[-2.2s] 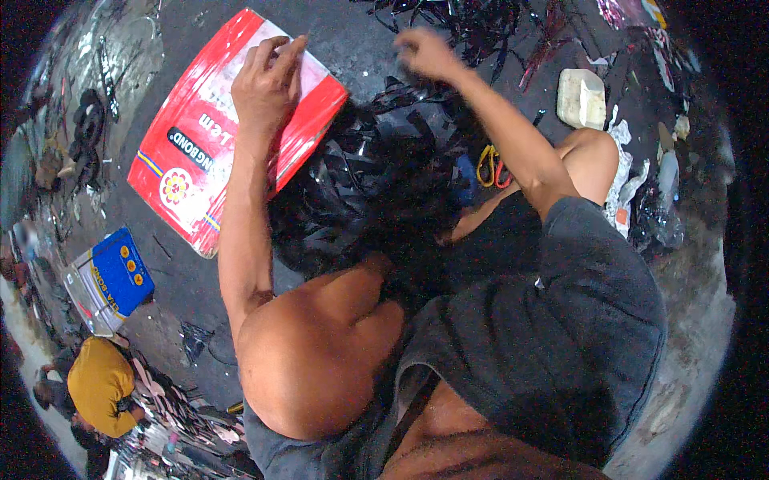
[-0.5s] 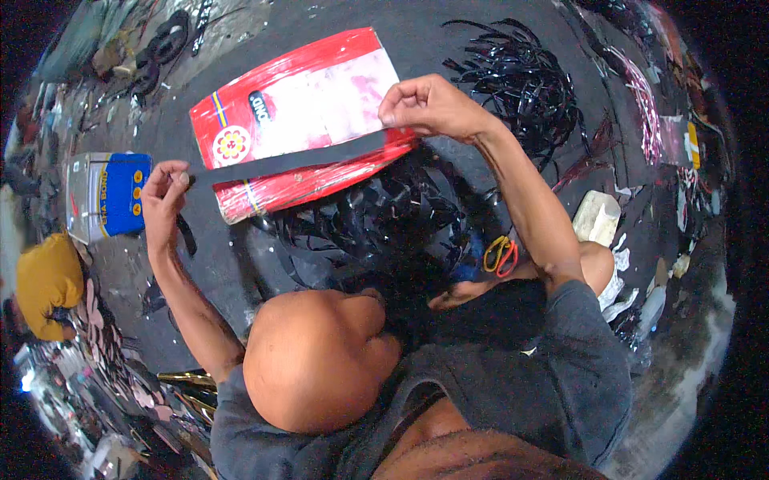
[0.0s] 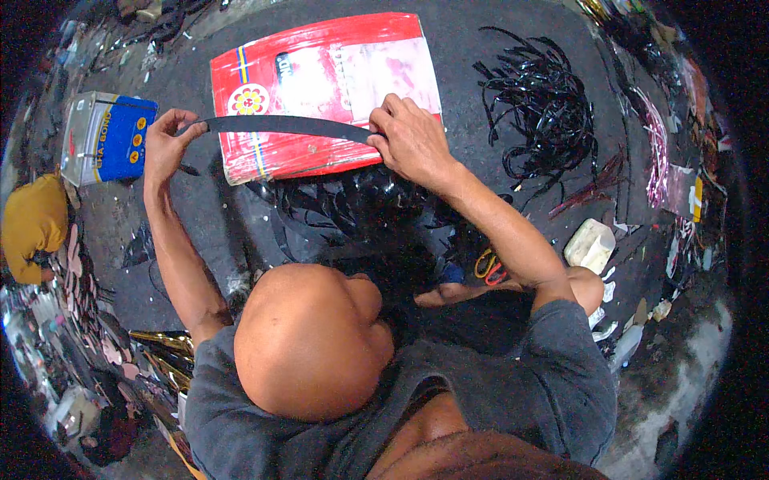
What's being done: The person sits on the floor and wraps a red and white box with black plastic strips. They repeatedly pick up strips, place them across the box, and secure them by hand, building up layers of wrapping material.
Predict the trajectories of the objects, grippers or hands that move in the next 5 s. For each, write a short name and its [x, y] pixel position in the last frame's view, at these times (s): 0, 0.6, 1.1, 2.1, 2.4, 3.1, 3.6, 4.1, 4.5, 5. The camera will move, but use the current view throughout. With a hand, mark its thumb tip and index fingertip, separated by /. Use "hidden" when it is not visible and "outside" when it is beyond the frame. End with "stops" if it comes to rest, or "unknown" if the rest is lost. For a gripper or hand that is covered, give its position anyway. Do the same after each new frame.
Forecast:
black plastic strip: [246, 122] [265, 107] [271, 96] [275, 96] [276, 97] [291, 94] [300, 94] [424, 66] [437, 82] [445, 107]
left hand: [202, 127]/[194, 120] [379, 68]/[375, 38] [402, 72]/[400, 62] [396, 69]/[395, 65] [396, 69]/[392, 65] [424, 67]/[421, 64] stops
right hand: [373, 143]/[378, 122] [396, 71]/[398, 56] [414, 72]/[417, 63] [409, 69]/[414, 63] [409, 67]/[416, 56] [444, 45]/[436, 62] [432, 57]/[434, 64] [476, 80]/[481, 86] [437, 51]/[435, 59] [451, 84]/[456, 89]

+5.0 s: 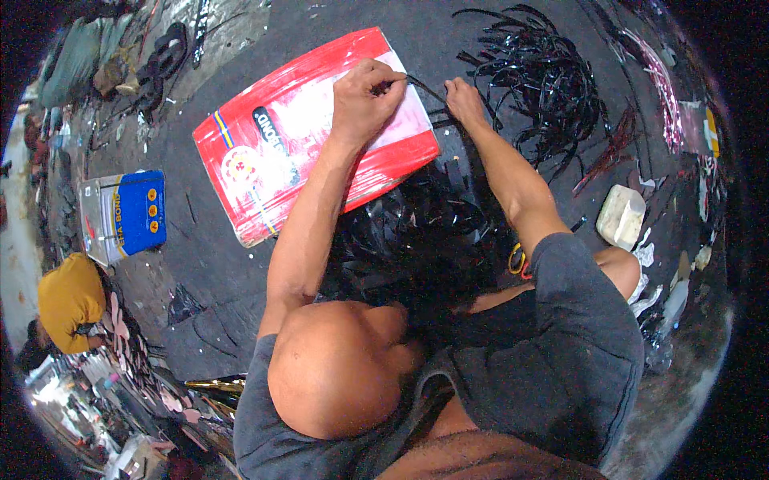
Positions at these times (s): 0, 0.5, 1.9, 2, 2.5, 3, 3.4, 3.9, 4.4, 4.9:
black plastic strip: hidden hidden [400, 169] [345, 154] [280, 205] [236, 187] [406, 203] [218, 170] [253, 156] [262, 156]
left hand: [403, 81]/[401, 78] [397, 96]/[411, 81] [364, 145]/[349, 143] [243, 131]/[229, 131] [87, 214]/[75, 234] [79, 212]/[73, 223] [392, 128]/[387, 86] [141, 224]/[137, 223] [369, 91]/[364, 65] [387, 91]/[379, 80]
right hand: [444, 82]/[451, 85] [461, 86]/[468, 86] [446, 202]/[438, 194] [438, 188]/[432, 186] [422, 228]/[419, 224] [536, 200]/[546, 201] [377, 174]/[357, 150] [383, 91]/[391, 105] [382, 90]/[383, 68] [400, 89]/[397, 75]

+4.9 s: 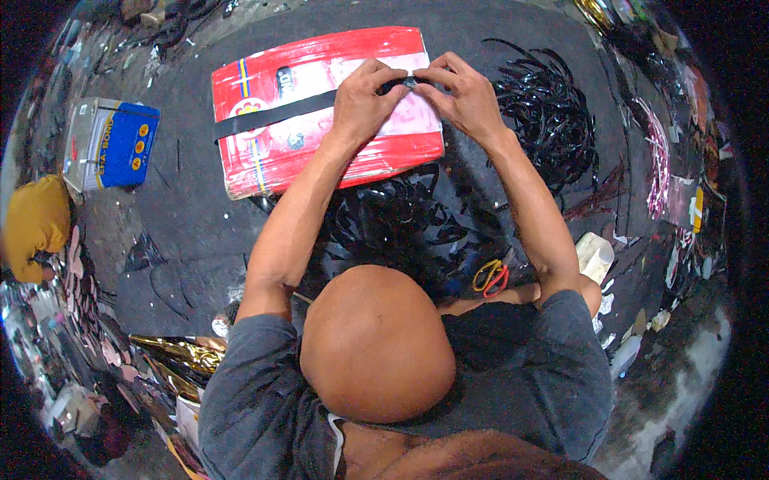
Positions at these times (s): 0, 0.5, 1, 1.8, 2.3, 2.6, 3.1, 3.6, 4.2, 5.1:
black plastic strip: [272, 115] [270, 115] [271, 114] [284, 117] [296, 112] [338, 92] [434, 85] [445, 110] [462, 136] [542, 166]
left hand: [406, 87]/[403, 75] [407, 90]/[402, 80] [404, 83]/[398, 79] [429, 80]/[426, 76] [421, 83]/[420, 80] [425, 84]/[424, 81] [426, 84]/[425, 81] [427, 85]/[426, 81] [428, 87]/[430, 83] [494, 114]/[478, 114]
right hand: [420, 89]/[421, 76] [424, 91]/[421, 76] [420, 80]/[423, 65] [442, 75]/[442, 82] [432, 54]/[440, 61] [455, 90]/[459, 94] [453, 53]/[441, 59] [449, 84]/[450, 94] [473, 113]/[479, 118] [585, 166]/[564, 169]

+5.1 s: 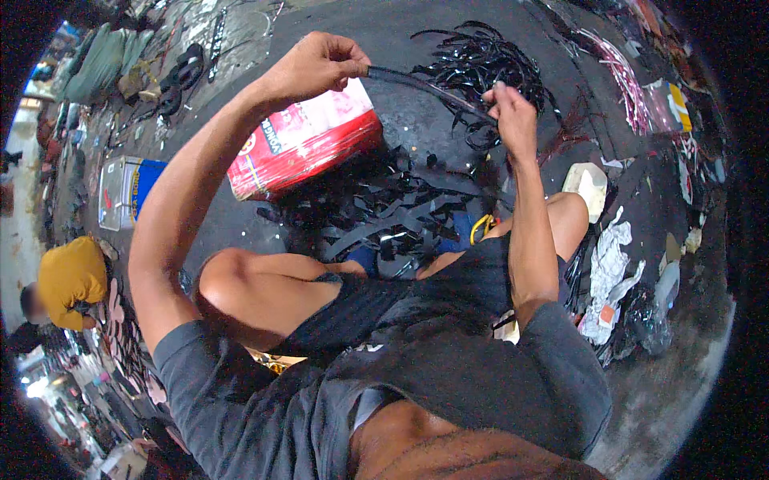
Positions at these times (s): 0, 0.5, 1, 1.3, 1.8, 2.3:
black plastic strip: [445, 96] [416, 100] [426, 114] [433, 121] [436, 111] [434, 125]
left hand: [368, 72]/[365, 78] [416, 69]/[405, 35] [410, 70]/[415, 48] [422, 86]/[434, 57] [423, 111]/[462, 68] [416, 80]/[423, 54]
right hand: [495, 85]/[485, 98] [414, 85]/[401, 95] [427, 80]/[419, 84] [440, 89]/[446, 77] [449, 106]/[446, 100] [433, 96]/[428, 103]

